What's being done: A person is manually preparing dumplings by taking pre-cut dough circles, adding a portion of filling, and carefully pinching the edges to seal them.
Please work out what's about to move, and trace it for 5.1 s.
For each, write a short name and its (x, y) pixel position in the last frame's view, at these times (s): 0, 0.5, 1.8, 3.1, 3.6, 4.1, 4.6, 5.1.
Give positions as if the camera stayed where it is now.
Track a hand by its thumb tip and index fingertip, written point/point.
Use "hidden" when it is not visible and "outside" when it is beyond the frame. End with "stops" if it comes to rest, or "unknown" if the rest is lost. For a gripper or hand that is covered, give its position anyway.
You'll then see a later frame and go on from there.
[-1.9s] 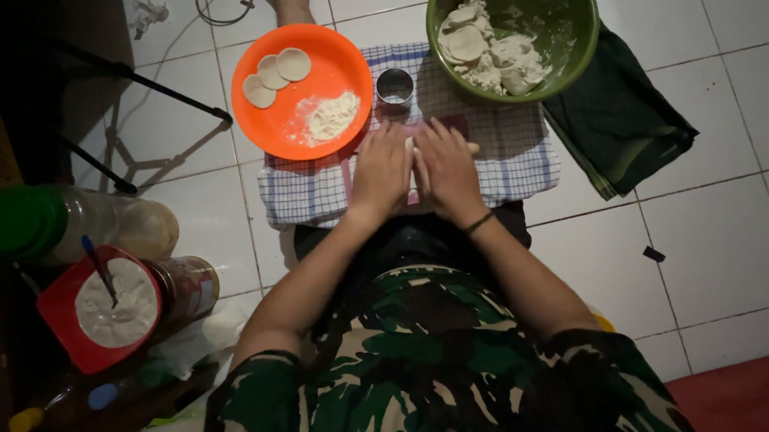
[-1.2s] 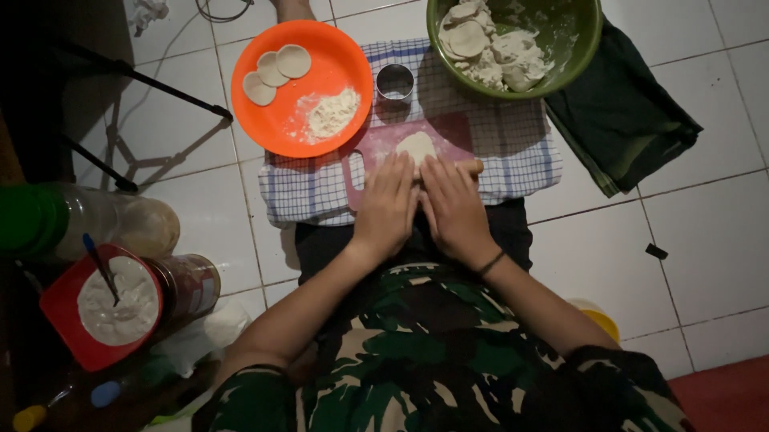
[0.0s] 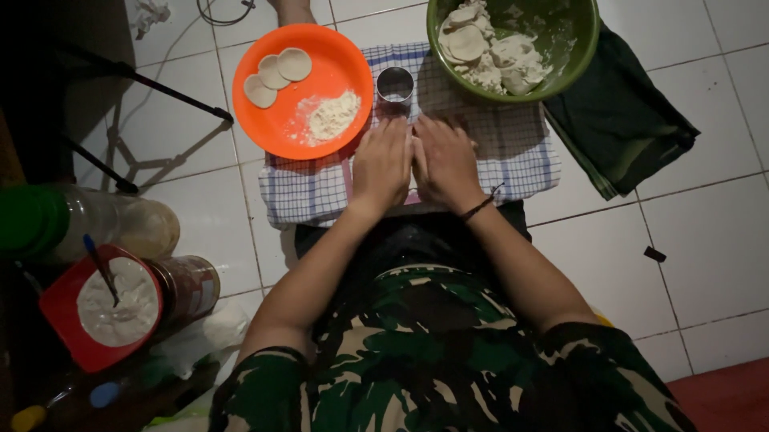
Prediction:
wooden rolling pin: (417, 148) (421, 175) (415, 155) (420, 179) (419, 166) (471, 117) stops
left hand: (413, 140)/(408, 117) (419, 201)/(419, 173) (416, 147)/(408, 127) (416, 200)/(412, 170) (410, 162)/(407, 142) (411, 155)/(400, 137) (410, 157)/(409, 143) (405, 148)/(400, 133)
right hand: (411, 143)/(413, 121) (421, 204)/(422, 173) (410, 154)/(409, 132) (432, 202)/(419, 174) (420, 178)/(416, 154) (475, 147)/(482, 135) (415, 150)/(415, 126) (413, 167)/(419, 135)

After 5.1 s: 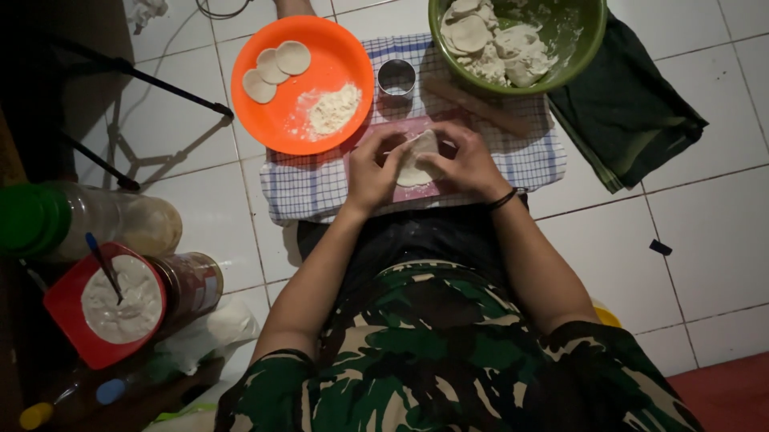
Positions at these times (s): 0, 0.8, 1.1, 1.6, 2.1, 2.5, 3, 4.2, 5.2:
wooden rolling pin: (478, 108) (478, 108) (478, 108) (481, 104) (480, 114) (424, 176) (427, 171) (421, 142) (421, 138)
flattened piece of dough: (417, 158) (409, 141) (418, 151) stops
left hand: (410, 144)/(405, 129) (401, 137)/(389, 114) (394, 137)/(394, 133) (397, 154)/(389, 156) (391, 158)/(387, 155) (404, 158)/(404, 148) (417, 187)/(418, 162) (422, 143)/(416, 119) (422, 135)/(412, 115)
right hand: (418, 162)/(424, 130) (418, 146)/(419, 117) (428, 139)/(430, 116) (476, 130)/(487, 120) (493, 148)/(499, 134) (446, 170)/(432, 161) (426, 193)/(427, 163) (425, 144)/(426, 119) (421, 136)/(426, 113)

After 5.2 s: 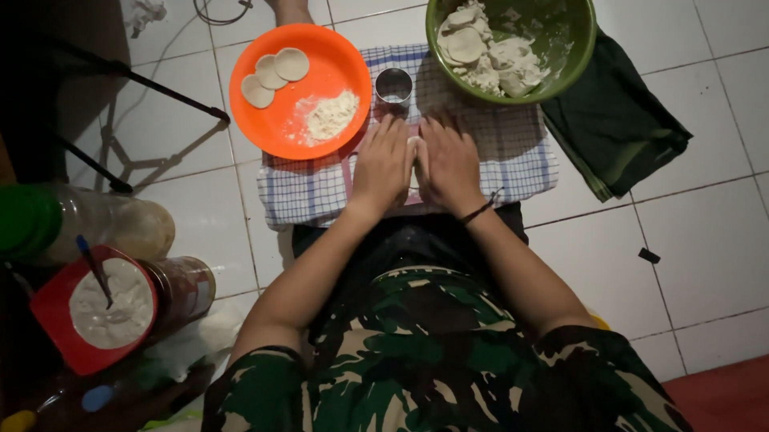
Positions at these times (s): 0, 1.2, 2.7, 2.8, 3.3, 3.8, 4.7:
wooden rolling pin: (416, 145) (417, 184) (421, 168) (419, 177) (415, 148) (420, 181) (419, 177)
left hand: (416, 142)/(406, 123) (417, 207)/(412, 178) (416, 178)/(411, 153) (416, 195)/(412, 168) (414, 145)/(408, 127) (417, 201)/(413, 173) (417, 192)/(412, 164)
right hand: (415, 144)/(421, 120) (419, 210)/(422, 177) (421, 176)/(423, 146) (422, 196)/(422, 163) (415, 145)/(419, 119) (418, 206)/(423, 170) (418, 196)/(422, 162)

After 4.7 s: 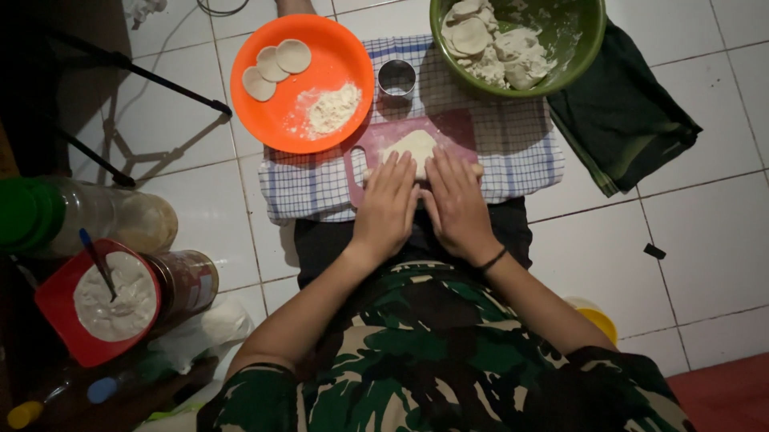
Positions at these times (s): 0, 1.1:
left hand: (420, 189)/(416, 160) (405, 168)/(408, 148)

